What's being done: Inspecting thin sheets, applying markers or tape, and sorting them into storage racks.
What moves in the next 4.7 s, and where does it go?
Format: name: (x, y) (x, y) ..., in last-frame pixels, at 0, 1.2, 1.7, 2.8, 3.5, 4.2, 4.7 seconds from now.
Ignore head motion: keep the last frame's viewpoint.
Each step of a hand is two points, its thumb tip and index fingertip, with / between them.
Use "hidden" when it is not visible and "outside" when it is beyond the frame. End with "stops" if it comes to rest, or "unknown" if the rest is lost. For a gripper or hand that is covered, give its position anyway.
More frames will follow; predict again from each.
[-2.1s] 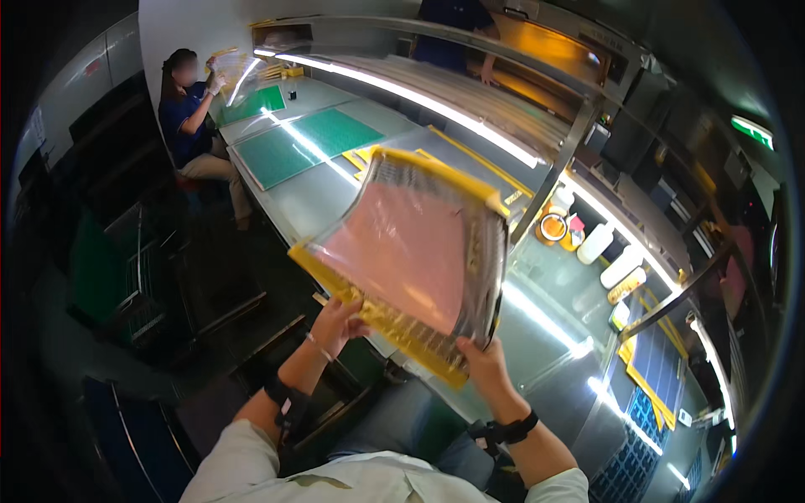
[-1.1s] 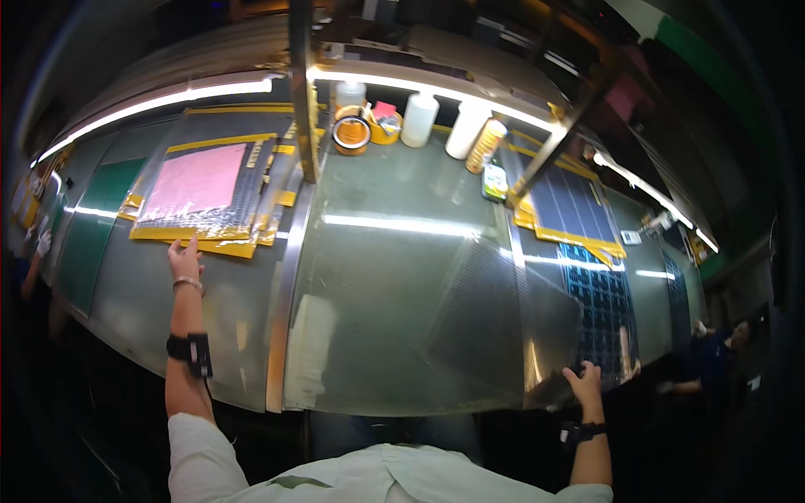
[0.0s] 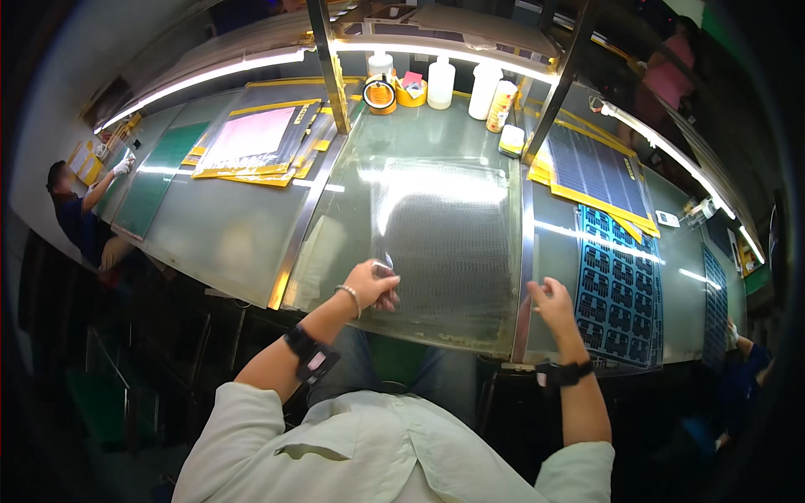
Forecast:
transparent patterned film sheets: (443, 245) (416, 230) stops
small yellowish roll of clear tape: hidden hidden hidden (506, 135) (409, 328) (400, 361) (331, 319)
left hand: (399, 277)/(392, 279) (376, 296)/(368, 260) (209, 293)/(217, 290) (336, 157)/(354, 153) (399, 322)/(412, 315) (402, 377)/(401, 367) (346, 318)/(326, 323)
right hand: (530, 288)/(544, 280) (453, 305)/(458, 275) (592, 392)/(586, 372) (501, 144)/(505, 139) (419, 336)/(422, 325) (413, 361)/(413, 362) (502, 318)/(504, 324)

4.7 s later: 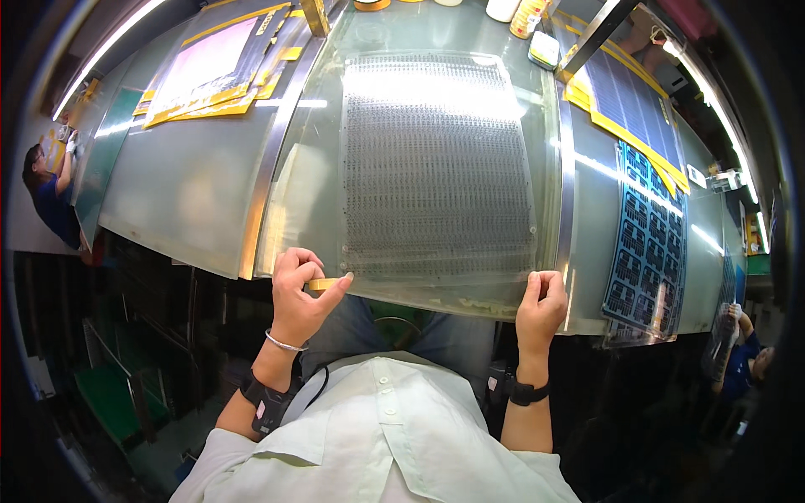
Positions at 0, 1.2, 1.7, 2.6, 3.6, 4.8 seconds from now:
small yellowish roll of clear tape: (322, 284) (333, 284) (340, 290) (343, 285) (383, 311) (333, 285)
left hand: (341, 281)/(315, 291) (347, 274)/(329, 285) (351, 275)/(335, 284) (353, 290)/(342, 285) (382, 324)/(383, 322) (348, 279)/(327, 287)
right hand: (534, 275)/(535, 282) (534, 269)/(540, 279) (535, 269)/(541, 277) (370, 270)/(376, 268) (411, 303)/(412, 309) (532, 270)/(538, 272)

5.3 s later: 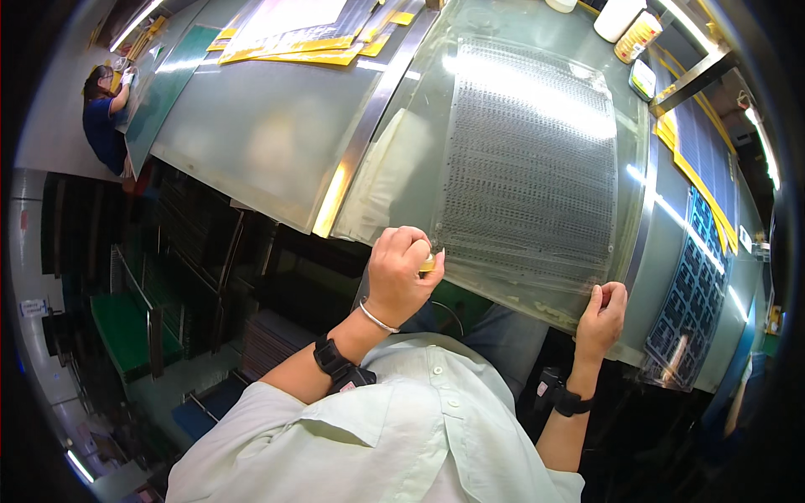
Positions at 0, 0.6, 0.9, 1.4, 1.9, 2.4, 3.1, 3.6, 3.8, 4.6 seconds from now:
small yellowish roll of clear tape: (425, 264) (433, 263) (430, 264) (422, 259) (411, 259) (449, 281) (397, 236) (384, 231) (374, 235) (363, 259)
left hand: (437, 254)/(422, 258) (441, 262)/(429, 257) (435, 272)/(425, 264) (431, 273)/(423, 265) (412, 273)/(418, 267) (449, 302)/(452, 292) (398, 210)/(403, 234) (373, 198)/(415, 207) (359, 198)/(407, 210) (343, 221)/(400, 240)
right hand: (601, 287)/(605, 293) (460, 258)/(466, 257) (451, 255)/(460, 254) (449, 251)/(457, 250) (460, 249)/(459, 252) (475, 277)/(471, 286) (612, 272)/(609, 279) (469, 312)/(473, 308) (476, 313)/(473, 309) (440, 247)/(422, 226)

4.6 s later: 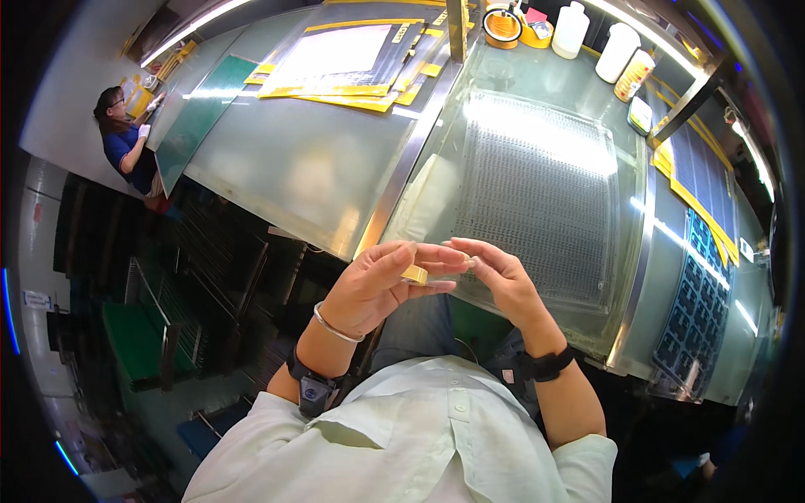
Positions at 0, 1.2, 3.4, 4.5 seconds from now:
small yellowish roll of clear tape: (413, 274) (418, 288) (430, 271) (439, 291)
left hand: (399, 241)/(442, 259) (415, 260)/(451, 275) (448, 269)/(425, 270) (447, 281)/(437, 280)
right hand: (467, 273)/(452, 255) (559, 328)/(555, 331) (597, 304)/(604, 309) (598, 301)/(602, 310)

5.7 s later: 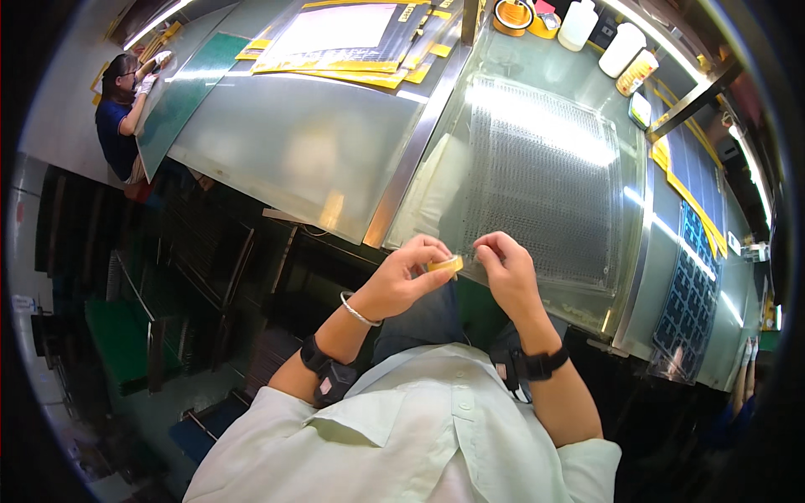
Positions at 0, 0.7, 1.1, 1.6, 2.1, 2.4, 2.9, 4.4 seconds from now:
small yellowish roll of clear tape: (444, 265) (417, 265) (418, 262) (429, 261) (438, 270) (449, 265) (452, 269) (454, 205)
left hand: (448, 276)/(451, 273) (435, 266)/(416, 271) (437, 259)/(417, 267) (446, 261)/(425, 262) (450, 262)/(437, 262) (454, 263)/(442, 261) (454, 282)/(451, 272) (463, 229)/(459, 214)
right hand: (479, 247)/(478, 250) (596, 283)/(596, 289) (601, 287)/(603, 293) (602, 286)/(609, 290) (603, 285)/(607, 290) (564, 275)/(572, 270) (468, 258)/(474, 255) (648, 254)/(641, 247)

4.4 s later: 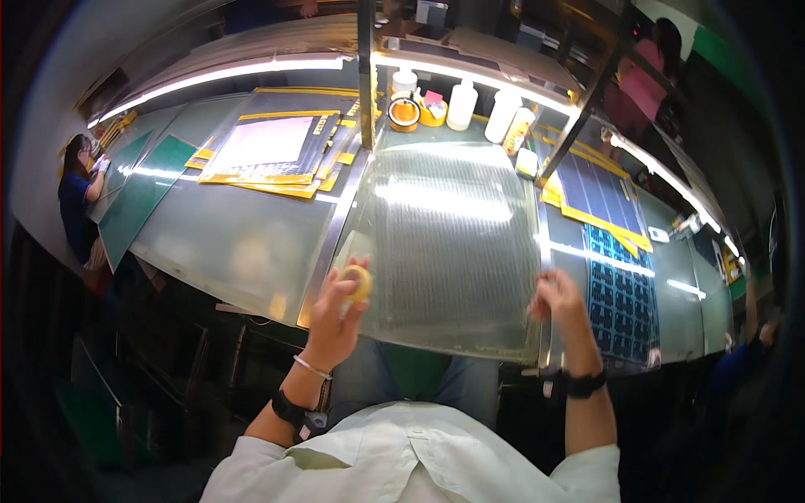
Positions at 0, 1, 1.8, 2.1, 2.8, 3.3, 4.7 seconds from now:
transparent patterned film sheets: (447, 245) (456, 253) (523, 207) (459, 236) (445, 245) (454, 239) (450, 237)
small yellowish roll of clear tape: (355, 283) (412, 284) (419, 144) (368, 206) (367, 232) (383, 221) (420, 337)
left hand: (365, 299)/(359, 289) (413, 306)/(414, 288) (441, 171)/(436, 158) (387, 211)/(378, 205) (381, 240)/(373, 237) (400, 231)/(388, 228) (413, 342)/(423, 343)
right hand: (541, 281)/(535, 278) (514, 293)/(509, 292) (701, 232)/(729, 194) (545, 298)/(568, 278) (517, 265)/(520, 251) (520, 264)/(520, 246) (466, 325)/(448, 330)

